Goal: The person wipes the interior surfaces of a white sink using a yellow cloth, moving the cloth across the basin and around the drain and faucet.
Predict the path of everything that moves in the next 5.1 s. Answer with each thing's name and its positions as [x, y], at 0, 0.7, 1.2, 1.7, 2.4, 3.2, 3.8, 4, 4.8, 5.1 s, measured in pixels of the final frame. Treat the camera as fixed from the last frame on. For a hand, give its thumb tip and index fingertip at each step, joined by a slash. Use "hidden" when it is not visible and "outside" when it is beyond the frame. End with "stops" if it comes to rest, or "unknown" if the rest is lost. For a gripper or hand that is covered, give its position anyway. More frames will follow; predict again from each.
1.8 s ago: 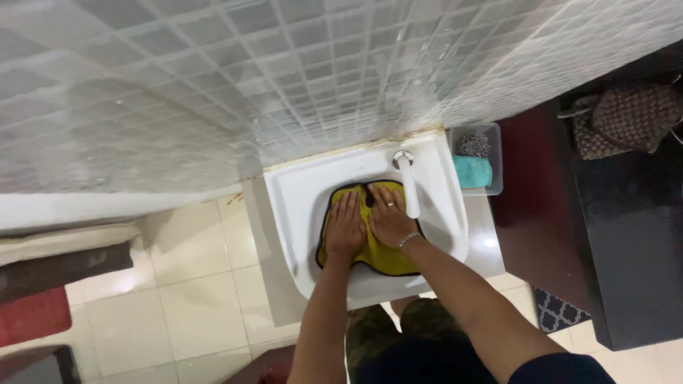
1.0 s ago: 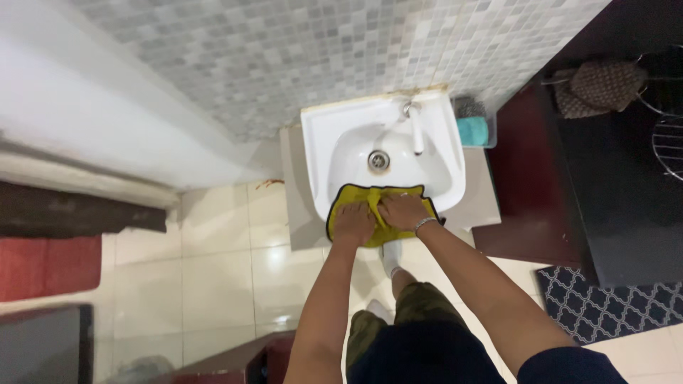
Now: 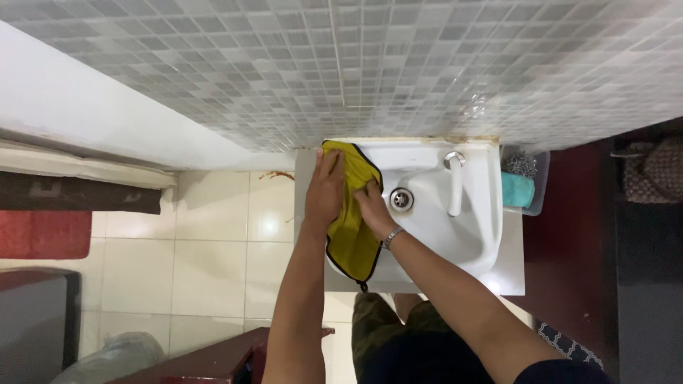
yellow cloth with dark trim: [351, 209] [359, 260] [404, 275] [394, 223] [395, 240] [435, 273] [445, 221] [439, 227] [400, 260] [400, 243]
left hand: [339, 176]/[341, 154] [349, 270]/[342, 245] [389, 276]/[380, 265] [390, 221]/[385, 198] [389, 242]/[384, 223] [430, 294]/[422, 265] [434, 235]/[425, 210] [427, 241]/[416, 228] [370, 264]/[361, 257] [379, 239]/[369, 217]
right hand: [357, 193]/[363, 182] [362, 275]/[368, 252] [413, 271]/[429, 259] [398, 220]/[402, 195] [394, 248]/[396, 224] [453, 273]/[472, 248] [442, 186]/[451, 152] [446, 198]/[446, 169] [404, 264]/[416, 251] [399, 237]/[409, 208]

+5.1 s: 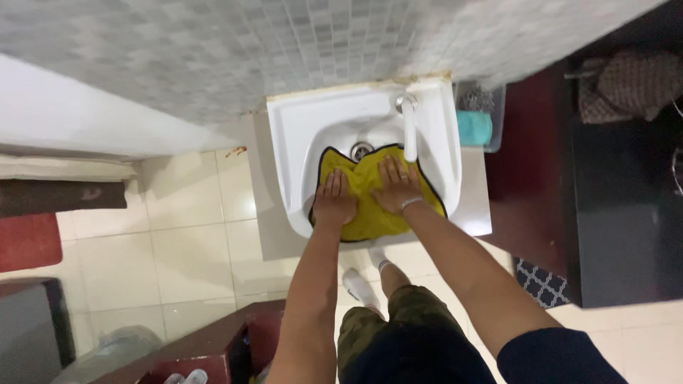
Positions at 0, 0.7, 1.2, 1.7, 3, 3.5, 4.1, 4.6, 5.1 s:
yellow cloth with dark trim: [374, 196] [374, 180] [376, 222] [328, 201] [309, 195] [298, 158] [315, 192] [400, 190] [425, 156]
left hand: [353, 195]/[343, 174] [360, 179]/[357, 159] [359, 228]/[349, 210] [313, 184]/[305, 158] [247, 212]/[245, 200] [214, 229]/[217, 219] [320, 213]/[330, 191] [380, 191]/[375, 181] [416, 176]/[406, 158]
right hand: [371, 190]/[381, 161] [367, 175]/[369, 148] [371, 224]/[377, 215] [323, 197]/[328, 194] [299, 197]/[302, 162] [297, 163]/[292, 125] [331, 206]/[353, 191] [410, 182]/[426, 151] [424, 117]/[431, 81]

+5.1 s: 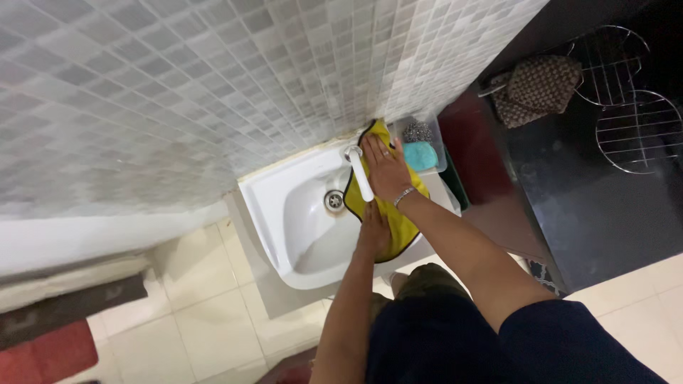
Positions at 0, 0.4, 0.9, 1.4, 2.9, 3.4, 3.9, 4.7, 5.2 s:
yellow cloth with dark trim: [385, 197] [392, 221] [364, 260] [357, 227] [343, 274] [300, 247] [288, 211] [297, 253] [287, 213]
left hand: [384, 215]/[371, 200] [382, 247]/[368, 238] [338, 277]/[322, 272] [337, 230]/[317, 216] [321, 286]/[298, 272] [273, 222]/[257, 206] [260, 185]/[252, 186] [282, 265]/[255, 262] [298, 209]/[301, 183]
right hand: [371, 168]/[367, 137] [395, 224]/[389, 197] [359, 267]/[369, 247] [346, 222]/[350, 195] [343, 302]/[335, 267] [334, 267]/[323, 234] [387, 235]/[380, 224] [405, 223]/[404, 205] [396, 214]/[404, 190]

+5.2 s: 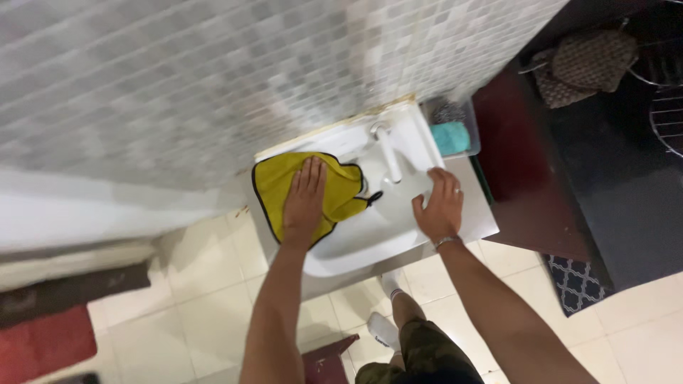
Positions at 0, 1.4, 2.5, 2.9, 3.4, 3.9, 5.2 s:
yellow cloth with dark trim: [306, 194] [320, 250] [358, 193] [367, 213] [317, 258] [299, 202] [310, 229]
left hand: [318, 191]/[322, 163] [344, 262]/[336, 264] [370, 205]/[367, 188] [390, 229]/[372, 205] [332, 267]/[323, 254] [303, 200]/[287, 176] [334, 242]/[316, 222]
right hand: [422, 197]/[431, 171] [423, 214]/[430, 191] [425, 208]/[432, 182] [421, 211]/[431, 184] [424, 210]/[435, 188] stops

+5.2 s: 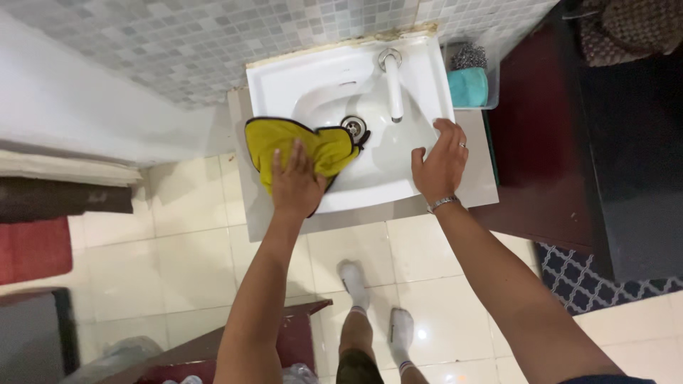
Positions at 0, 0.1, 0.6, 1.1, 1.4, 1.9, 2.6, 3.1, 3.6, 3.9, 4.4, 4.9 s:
yellow cloth with dark trim: [298, 157] [306, 156] [353, 128] [355, 167] [350, 183] [401, 165] [424, 98] [421, 122] [386, 172] [337, 180] [298, 145] [286, 120]
left hand: [319, 175]/[305, 152] [326, 175]/[316, 153] [369, 134]/[366, 113] [378, 189]/[361, 155] [367, 221]/[351, 190] [375, 191]/[373, 170] [407, 143]/[396, 117] [390, 173]/[384, 154] [306, 237]/[304, 227] [281, 242]/[280, 232] [262, 220]/[261, 212] [243, 182]/[246, 175]
right hand: [422, 149]/[437, 123] [422, 147]/[435, 119] [421, 138]/[432, 110] [405, 144]/[419, 126] [384, 197]/[387, 177] [399, 174]/[422, 143] [400, 83]/[402, 38] [413, 127]/[413, 99] [360, 187]/[360, 159] [315, 204]/[309, 171] [275, 135]/[264, 101] [270, 112]/[256, 82]

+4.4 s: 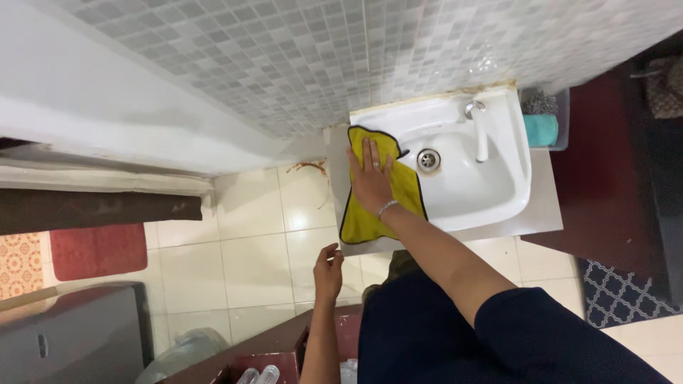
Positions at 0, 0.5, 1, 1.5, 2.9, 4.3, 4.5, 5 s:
yellow cloth with dark trim: [379, 190] [366, 166] [359, 188] [368, 153] [369, 135] [418, 186] [428, 174] [428, 164]
left hand: [340, 253]/[336, 244] [324, 219]/[324, 211] [346, 197]/[359, 184] [372, 143]/[373, 111] [331, 165]/[333, 145] [414, 189]/[406, 168] [422, 173]/[412, 148] [425, 166]/[421, 143]
right hand: [357, 179]/[350, 150] [351, 157]/[342, 130] [341, 205]/[358, 176] [424, 195]/[442, 178] [354, 169]/[370, 154] [425, 191]/[444, 179] [429, 177]/[442, 156] [430, 169]/[433, 153]

